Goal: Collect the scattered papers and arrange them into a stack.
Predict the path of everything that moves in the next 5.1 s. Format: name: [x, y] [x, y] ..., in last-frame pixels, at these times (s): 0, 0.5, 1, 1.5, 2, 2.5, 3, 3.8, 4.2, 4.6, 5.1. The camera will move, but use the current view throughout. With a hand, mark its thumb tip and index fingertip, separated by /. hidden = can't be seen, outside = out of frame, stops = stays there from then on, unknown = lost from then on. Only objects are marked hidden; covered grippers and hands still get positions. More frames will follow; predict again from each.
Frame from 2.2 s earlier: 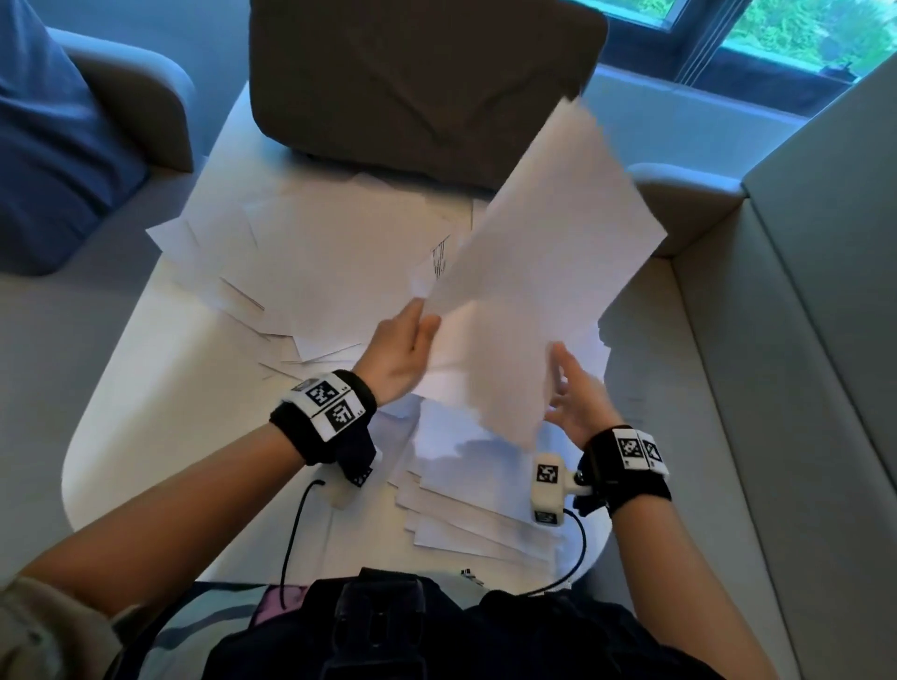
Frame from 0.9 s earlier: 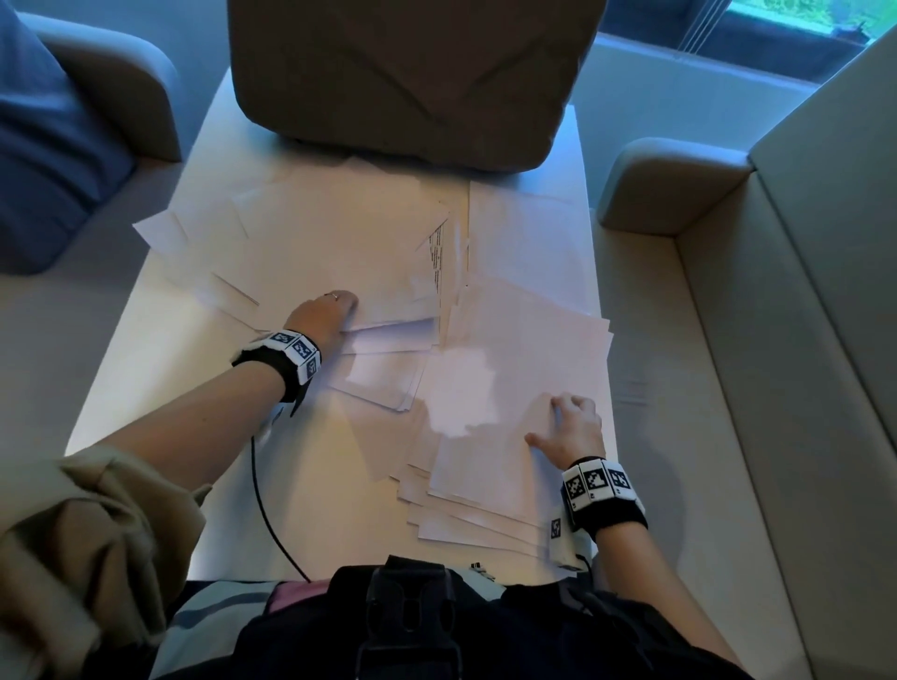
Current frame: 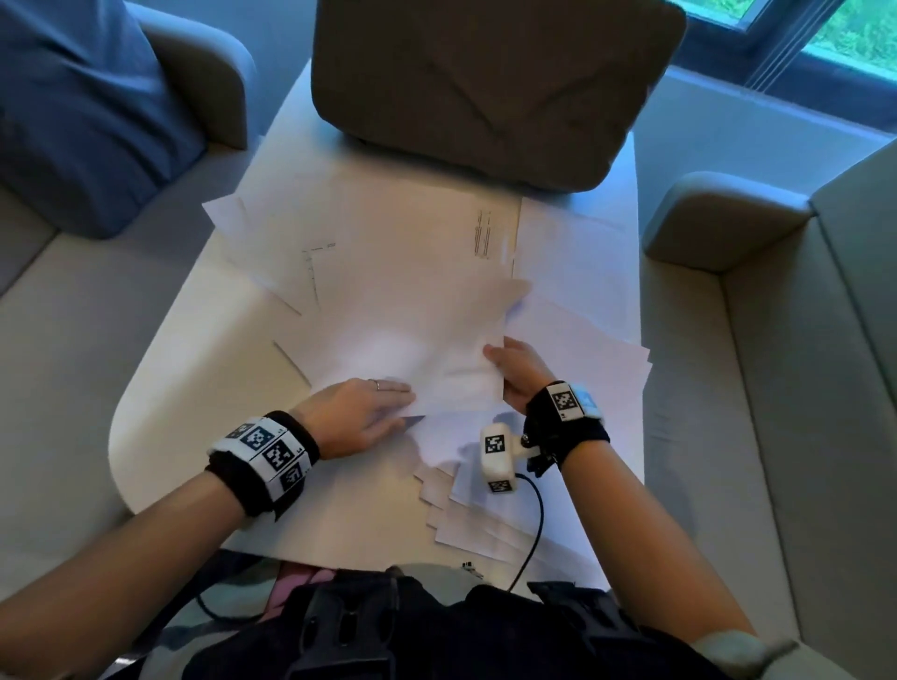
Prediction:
fanned bunch of blank white sheets: [435, 358] [441, 385] [440, 359] [431, 381] [428, 382] [427, 386] [427, 382] [437, 320] [551, 307] [614, 303] [552, 350]
few blank white sheets: [399, 322] [397, 316] [410, 291] [439, 308] [436, 304] [442, 307] [443, 309] [405, 242] [343, 289] [367, 287] [367, 287]
left hand: [413, 417]/[415, 394] [454, 375]/[431, 340] [371, 332]/[404, 307] [430, 361]/[422, 343] [397, 350]/[420, 319] [423, 372]/[420, 348] [423, 363]/[422, 354] [360, 301]/[375, 276] [402, 332]/[408, 298] [493, 300]/[466, 313] [481, 345]/[478, 335]
right hand: [484, 354]/[470, 349] [454, 367]/[443, 365] [465, 358]/[473, 346] [455, 349]/[455, 326] [452, 346]/[454, 326] [449, 347]/[454, 328] [445, 347]/[454, 331] [481, 328]/[482, 321] [603, 342]/[603, 337] [678, 344]/[674, 345] [611, 431]/[625, 444]

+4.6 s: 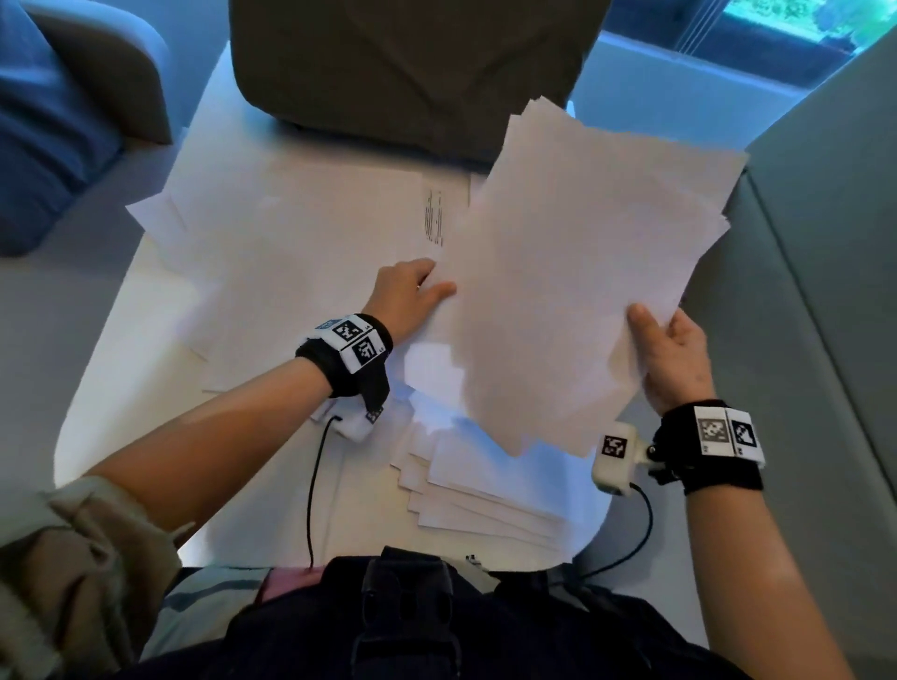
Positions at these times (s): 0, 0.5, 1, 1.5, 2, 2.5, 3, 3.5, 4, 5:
fanned bunch of blank white sheets: [568, 273] [514, 326] [514, 382] [506, 402] stops
blank white sheet: [527, 240] [527, 240] [527, 240] [527, 240] [527, 240] [527, 240] [527, 240] [528, 236] [556, 188] [510, 356]
left hand: [452, 282]/[426, 298] [445, 328]/[441, 318] [458, 414]/[437, 375] [424, 393]/[417, 397] [412, 408]/[432, 379] [407, 413]/[429, 382] [410, 410]/[429, 383] [408, 407]/[431, 377] [410, 402]/[432, 377] [448, 383]/[429, 349]
right hand: [632, 308]/[628, 309] [578, 397]/[592, 408] [545, 403]/[573, 405] [562, 417]/[576, 417] [571, 314]/[590, 314] [553, 312]/[584, 312] [562, 311]/[566, 311] [575, 310]/[567, 308] [590, 279]/[606, 295] [543, 412]/[545, 390]

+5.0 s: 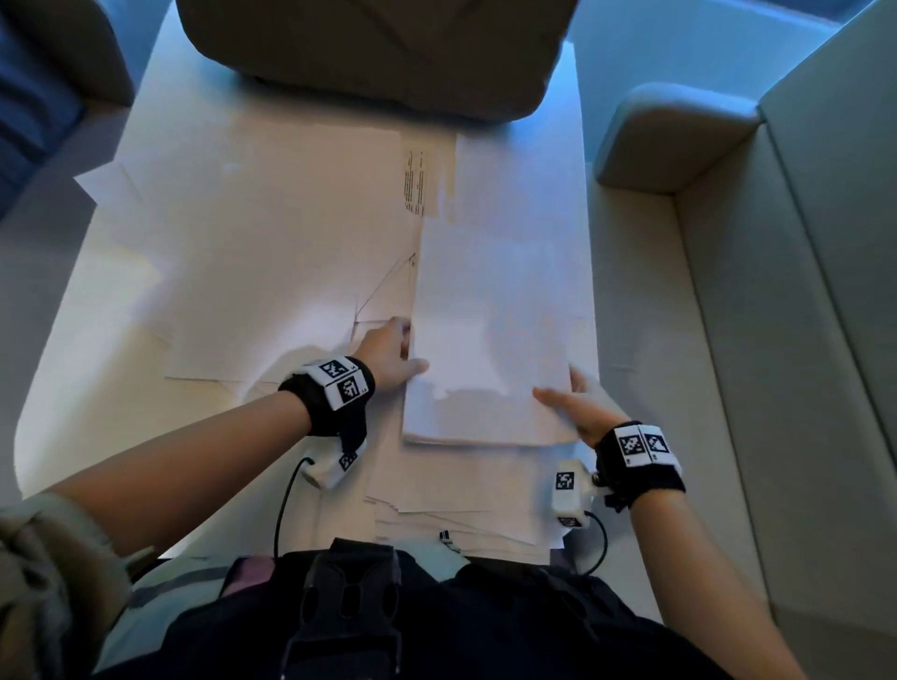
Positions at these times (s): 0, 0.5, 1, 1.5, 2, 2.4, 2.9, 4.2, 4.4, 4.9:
blank white sheet: [491, 336] [476, 380] [476, 380] [476, 380] [476, 380] hidden hidden hidden hidden hidden
blank white sheet: [516, 189] [516, 189] [513, 216] [625, 139] [501, 380] [486, 389] [497, 361] [481, 351] stops
blank white sheet: hidden hidden hidden hidden hidden hidden hidden [304, 184] [321, 173] [451, 254]
left hand: [427, 364]/[408, 327] [413, 403]/[402, 364] [409, 405]/[398, 372] [407, 406]/[397, 371] [407, 344]/[395, 380] [427, 379]/[403, 354] [439, 370]/[423, 358] [236, 337]/[263, 322] [233, 339]/[260, 321] [235, 345]/[260, 324]
right hand: [528, 394]/[532, 369] [565, 290]/[586, 298] [546, 274]/[566, 280] [670, 214]/[659, 235] [546, 420]/[548, 412] [540, 388]/[561, 397] [549, 375]/[572, 370] [382, 272]/[376, 258] [422, 262]/[422, 245] [539, 343]/[528, 344]

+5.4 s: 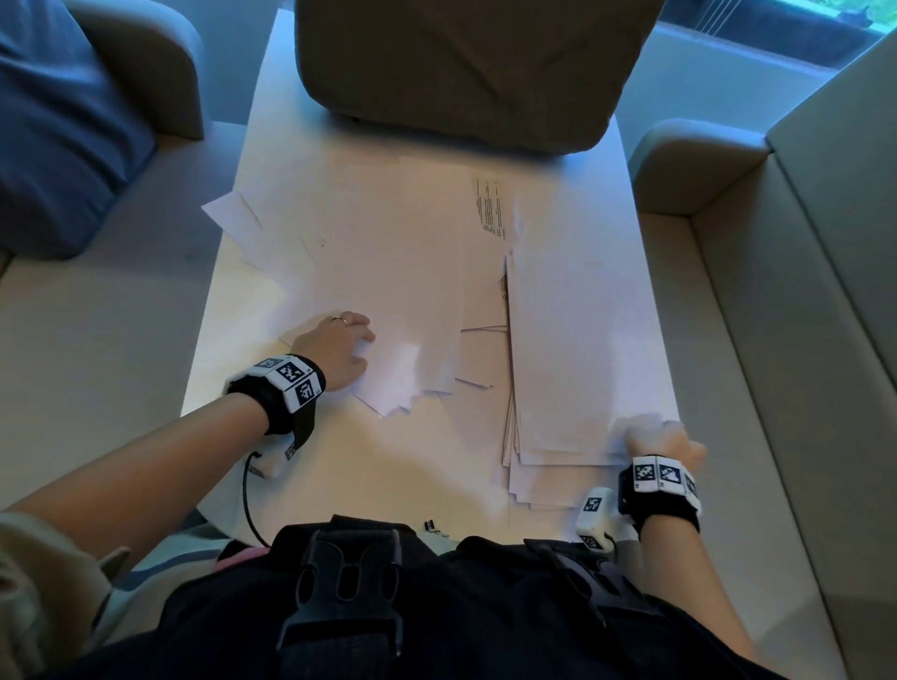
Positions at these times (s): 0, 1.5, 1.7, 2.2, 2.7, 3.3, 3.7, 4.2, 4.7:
few blank white sheets: [392, 287] [413, 278] [411, 277] [401, 263] [380, 271] [406, 282] [558, 301] [572, 350] [572, 350]
left hand: [360, 357]/[372, 334] [347, 378]/[329, 335] [346, 378]/[330, 335] [347, 378]/[329, 335] [346, 309]/[295, 289] [368, 315]/[356, 275] [362, 361]/[368, 340] [336, 336]/[292, 285] [328, 332]/[316, 297]
right hand: [651, 428]/[660, 435] [433, 357]/[452, 313] [428, 367]/[457, 313] [437, 344]/[420, 338] [470, 327]/[473, 323] [466, 340]/[475, 344] [618, 373]/[613, 377] [596, 369]/[604, 365] [430, 338]/[454, 342]

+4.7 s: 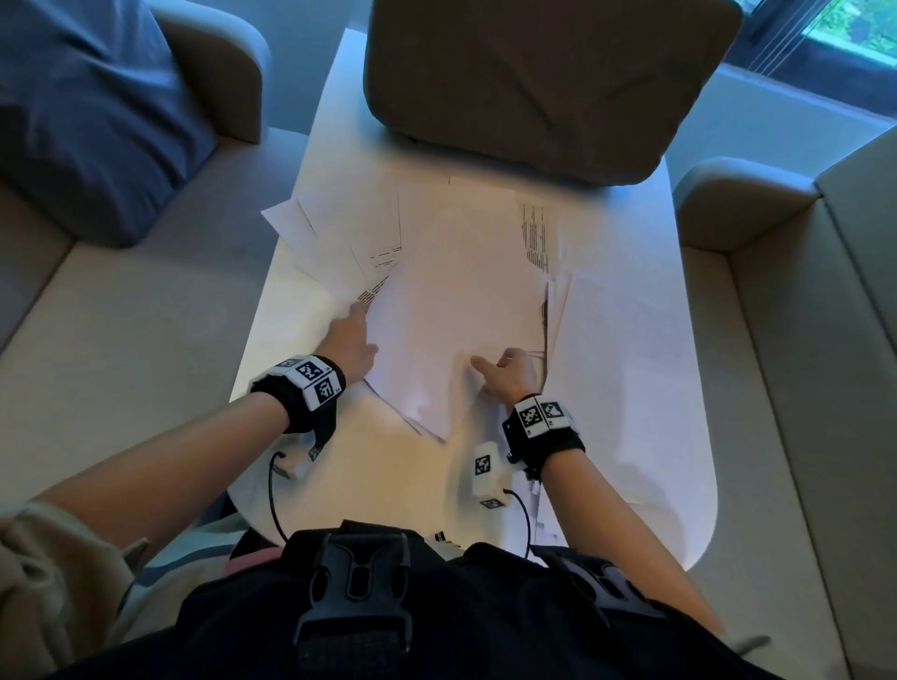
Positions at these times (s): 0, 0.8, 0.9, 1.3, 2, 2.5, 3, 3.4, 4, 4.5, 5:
thin bunch of blank white sheets: [451, 315] [581, 284] [618, 309] [611, 380] [650, 376] [650, 376] hidden hidden hidden hidden hidden
bunch of sheets with printed table on top: hidden [435, 307] [435, 307] [435, 307] [483, 325] [540, 291] [730, 408] [893, 453] stops
blank white sheet: hidden hidden hidden hidden hidden hidden [472, 270] [472, 270] [526, 245] [601, 275] [636, 365]
left hand: [372, 343]/[363, 308] [374, 347]/[369, 317] [379, 346]/[360, 305] [399, 360]/[342, 301] [386, 372]/[364, 342] [389, 353]/[368, 335] [433, 345]/[406, 321] [446, 335]/[393, 314] [475, 290]/[471, 271] [516, 314]/[509, 311] [464, 333]/[401, 298]
right hand: [469, 358]/[491, 364] [620, 366]/[616, 361] [647, 391]/[653, 395] [678, 433]/[701, 435] [489, 368]/[494, 371] [537, 328]/[540, 315] [685, 422]/[688, 408] [611, 434]/[625, 402] [611, 393]/[617, 378] [650, 350]/[652, 333] [655, 430]/[664, 425]

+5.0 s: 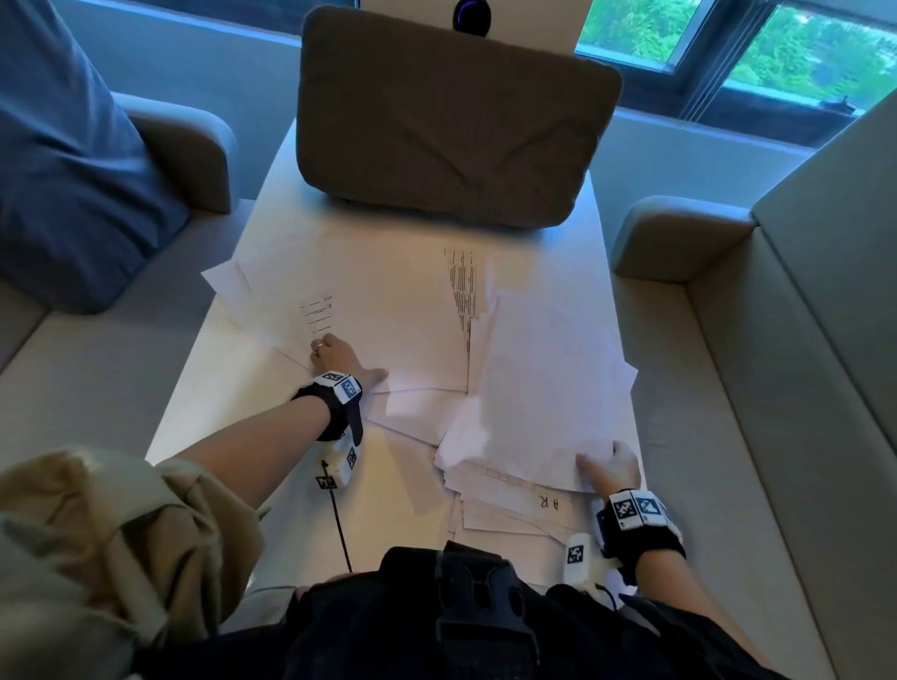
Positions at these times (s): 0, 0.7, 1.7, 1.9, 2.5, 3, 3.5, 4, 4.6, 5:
blank white sheet: [399, 311] [469, 269] [537, 398] [537, 398] [537, 398] [537, 398] [537, 398] [537, 398] hidden hidden
sheet with printed table: [462, 294] [462, 294] [462, 294] [462, 294] [428, 305] [434, 300] [469, 238] [537, 308] [533, 396] [534, 391]
left hand: [386, 373]/[326, 343] [455, 290]/[441, 270] [391, 368]/[352, 335] [389, 367]/[350, 338] [373, 360]/[365, 319] [375, 334]/[379, 327] [375, 262]/[388, 250] [432, 320]/[436, 311] [385, 365]/[341, 335] [388, 368]/[369, 353]
right hand: [580, 459]/[592, 454] [551, 365]/[560, 368] [549, 451]/[583, 429] [550, 451]/[585, 427] [548, 451]/[585, 426] [549, 451]/[586, 425] [540, 355]/[546, 355] [575, 354]/[575, 343] [562, 445]/[610, 426] [557, 444]/[587, 420]

